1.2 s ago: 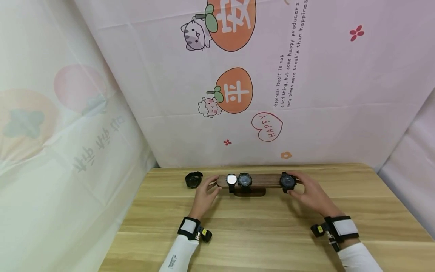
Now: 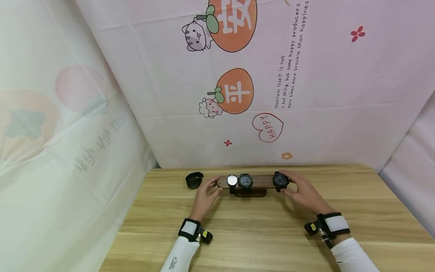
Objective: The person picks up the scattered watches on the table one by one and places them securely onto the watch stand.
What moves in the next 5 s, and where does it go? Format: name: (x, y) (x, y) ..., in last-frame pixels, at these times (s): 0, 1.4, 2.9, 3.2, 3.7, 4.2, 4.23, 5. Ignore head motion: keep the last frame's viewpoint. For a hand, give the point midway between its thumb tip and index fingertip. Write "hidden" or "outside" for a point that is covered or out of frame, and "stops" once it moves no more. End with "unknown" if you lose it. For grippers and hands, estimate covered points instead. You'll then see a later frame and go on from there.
black digital watch: (280, 181) (269, 180) (259, 179) stops
left hand: (224, 183) (225, 183) (225, 183) (225, 183) (225, 183) (222, 183) (222, 183) (204, 181)
right hand: (284, 181) (273, 180) (264, 180) (264, 180) (264, 180) (265, 181) (265, 181) (272, 187)

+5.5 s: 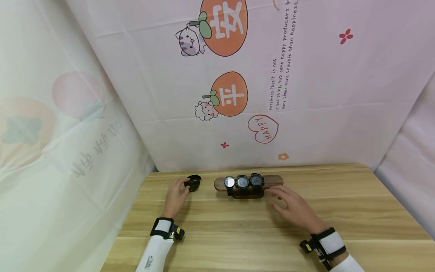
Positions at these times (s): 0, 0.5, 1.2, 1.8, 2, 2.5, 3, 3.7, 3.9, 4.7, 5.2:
black digital watch: (193, 182) (193, 183) (191, 184) (191, 186) (192, 186) (195, 189) (201, 193) (209, 198) (211, 199) (220, 205) (225, 208)
left hand: (194, 183) (189, 185) (193, 186) (194, 188) (195, 189) (197, 191) (201, 193) (209, 196) (211, 197) (220, 204) (226, 206)
right hand: (272, 197) (273, 206) (273, 208) (272, 209) (272, 210) (272, 210) (271, 210) (271, 211) (271, 210) (266, 210) (262, 211)

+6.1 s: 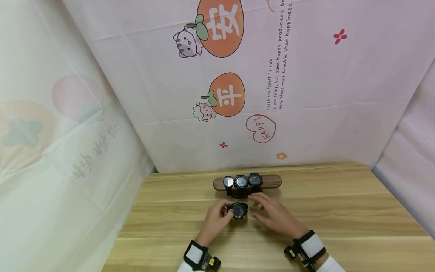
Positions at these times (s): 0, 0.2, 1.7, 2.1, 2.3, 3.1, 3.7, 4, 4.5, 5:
black digital watch: (238, 211) (241, 211) (247, 209) (248, 208) (247, 207) (251, 206) stops
left hand: (237, 208) (240, 208) (247, 206) (247, 206) (247, 206) (249, 207) (252, 209) (251, 209) (250, 208) (234, 195)

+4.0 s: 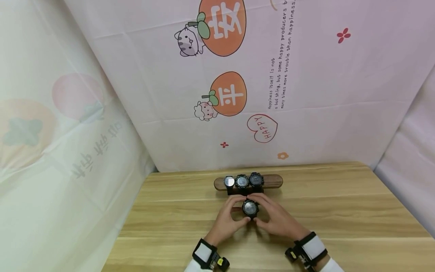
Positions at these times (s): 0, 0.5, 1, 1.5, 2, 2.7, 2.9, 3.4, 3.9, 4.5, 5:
black digital watch: (250, 209) (251, 209) (252, 209) (253, 209) (255, 208) (262, 205) (264, 205) (270, 202) (275, 199) (281, 197) (283, 196)
left hand: (252, 209) (251, 209) (236, 195) (224, 183) stops
right hand: (256, 208) (256, 210) (256, 210) (257, 209) (259, 208) (266, 205) (267, 205) (273, 203) (278, 200) (284, 197) (287, 196)

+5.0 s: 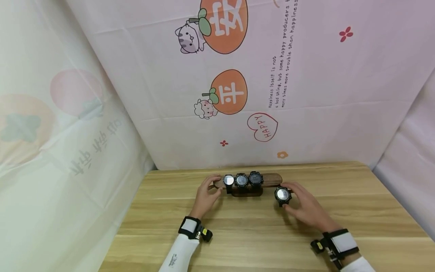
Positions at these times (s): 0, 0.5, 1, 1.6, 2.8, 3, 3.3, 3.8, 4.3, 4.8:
black digital watch: (283, 195) (287, 192) (290, 189) (287, 183) (281, 180) (281, 180) (279, 180) (277, 179) (274, 179) (271, 179)
right hand: (286, 195) (291, 193) (294, 189) (291, 184) (285, 180) (284, 180) (284, 179) (281, 179) (279, 179) (276, 179)

